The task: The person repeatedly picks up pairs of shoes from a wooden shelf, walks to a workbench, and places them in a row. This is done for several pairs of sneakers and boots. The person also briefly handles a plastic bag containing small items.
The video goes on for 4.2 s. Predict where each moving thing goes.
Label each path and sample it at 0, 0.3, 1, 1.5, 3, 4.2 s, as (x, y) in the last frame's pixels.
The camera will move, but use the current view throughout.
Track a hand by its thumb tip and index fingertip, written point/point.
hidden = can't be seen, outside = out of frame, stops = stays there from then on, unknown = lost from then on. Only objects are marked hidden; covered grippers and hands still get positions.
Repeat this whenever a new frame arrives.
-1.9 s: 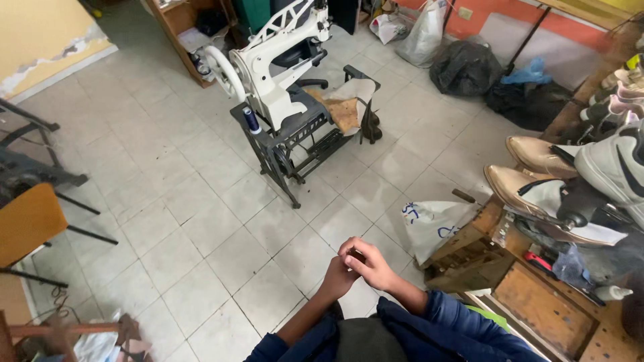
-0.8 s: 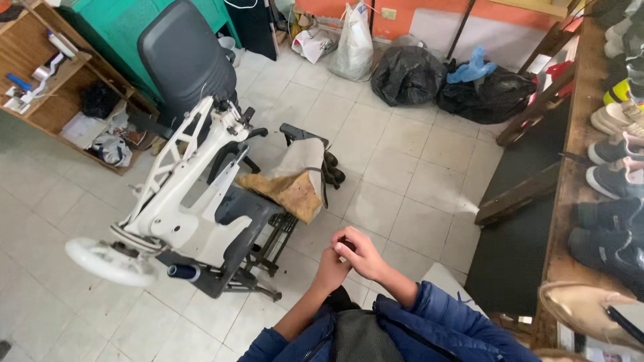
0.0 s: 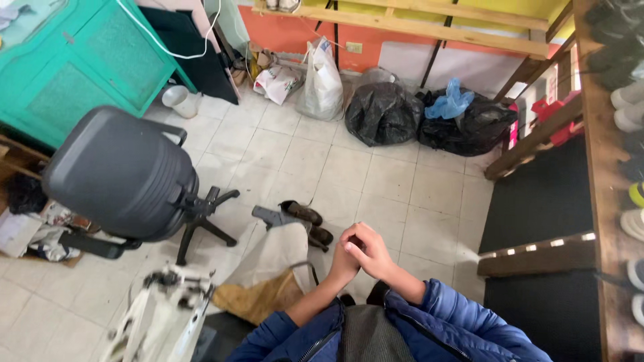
left hand: (363, 250)/(365, 245) (338, 201)/(339, 196) (353, 95)/(352, 91) (311, 58)/(309, 52) outside outside
right hand: (343, 243)/(341, 241) (345, 174)/(344, 172) (334, 72)/(331, 78) (288, 33)/(286, 37) outside outside

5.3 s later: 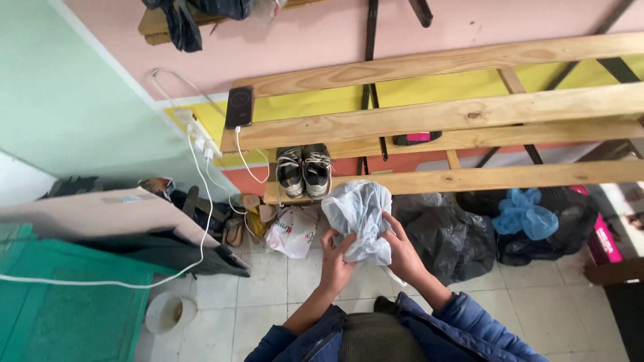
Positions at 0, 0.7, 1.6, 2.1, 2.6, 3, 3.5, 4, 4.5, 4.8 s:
translucent white plastic bag: (359, 218) (448, 275) outside outside outside hidden hidden hidden hidden hidden
left hand: (359, 255)/(355, 238) (406, 301)/(412, 280) outside outside outside outside outside unknown
right hand: (372, 253)/(378, 240) (425, 301)/(434, 291) outside outside outside outside outside unknown

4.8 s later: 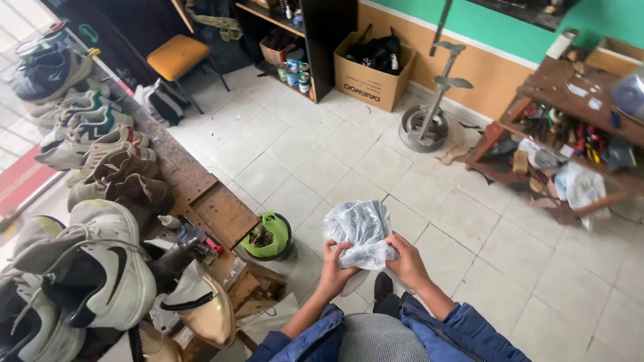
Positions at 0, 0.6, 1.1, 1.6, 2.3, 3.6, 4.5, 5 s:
translucent white plastic bag: (359, 233) (332, 182) (281, 142) (238, 135) (170, 135) (114, 168) (105, 169) (105, 169)
left hand: (364, 267)/(352, 248) (350, 193)/(332, 185) (297, 140)/(279, 138) (254, 119)/(237, 122) (192, 101)/(179, 106) (128, 121)/(101, 133) (199, 107)/(198, 113) (253, 112)/(252, 115)
right hand: (376, 261)/(382, 245) (355, 184)/(356, 173) (301, 131)/(299, 122) (255, 110)/(248, 103) (181, 85)/(173, 77) (112, 116)/(87, 114) (185, 100)/(188, 97) (233, 108)/(238, 107)

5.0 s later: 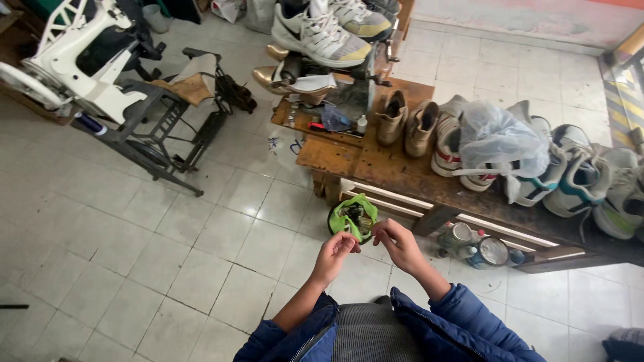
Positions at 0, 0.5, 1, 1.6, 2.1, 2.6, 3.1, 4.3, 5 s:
left hand: (353, 240)/(358, 241) (241, 270)/(249, 270) (207, 237)/(212, 236) (177, 155)/(183, 157) (164, 86)/(170, 90) (192, 43)/(194, 46) outside outside outside
right hand: (379, 231)/(371, 233) (277, 253)/(267, 254) (201, 233)/(200, 232) (161, 143)/(161, 143) (153, 74)/(154, 77) (181, 27)/(182, 30) outside outside outside

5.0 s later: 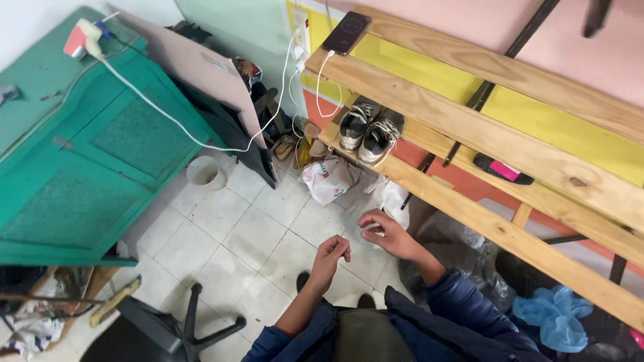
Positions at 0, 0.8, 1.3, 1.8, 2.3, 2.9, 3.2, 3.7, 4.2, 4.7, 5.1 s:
worn black sneaker with white laces: (357, 123) (357, 123) (357, 123) (355, 129) (358, 141) (341, 177) (365, 216) outside outside outside outside
worn black sneaker with white laces: (381, 136) (381, 136) (381, 136) (381, 145) (388, 165) (372, 209) (393, 258) outside outside outside outside
left hand: (347, 241)/(348, 250) (318, 159)/(317, 159) (349, 157)/(344, 128) (351, 158)/(346, 143) (343, 176)/(338, 161) (319, 218)/(314, 196) (334, 254)/(334, 228) outside outside outside outside
right hand: (363, 234)/(360, 225) (344, 172)/(357, 162) (361, 159)/(383, 145) (361, 168)/(378, 162) (363, 189)/(385, 185) (336, 232)/(359, 234) (349, 277)/(372, 285) outside outside outside outside

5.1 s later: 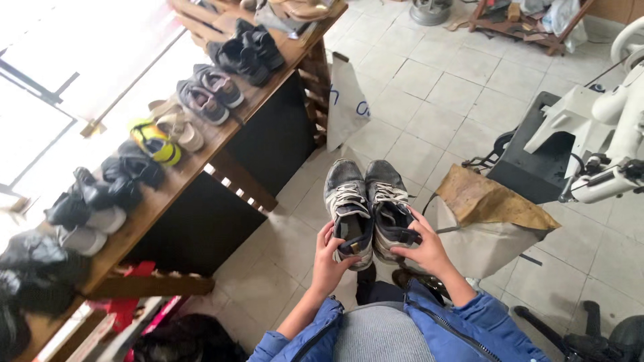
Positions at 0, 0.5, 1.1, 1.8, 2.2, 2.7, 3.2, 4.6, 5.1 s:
worn black sneaker with white laces: (348, 211) (365, 116) (388, 26) outside outside outside outside outside outside
worn black sneaker with white laces: (390, 209) (400, 126) (419, 38) outside outside outside outside outside outside
left hand: (359, 256)/(348, 246) (366, 162)/(357, 154) (380, 75)/(372, 65) (436, 3)/outside outside outside outside outside outside
right hand: (392, 248)/(406, 240) (397, 161)/(408, 156) (405, 71)/(423, 71) outside outside outside outside outside outside

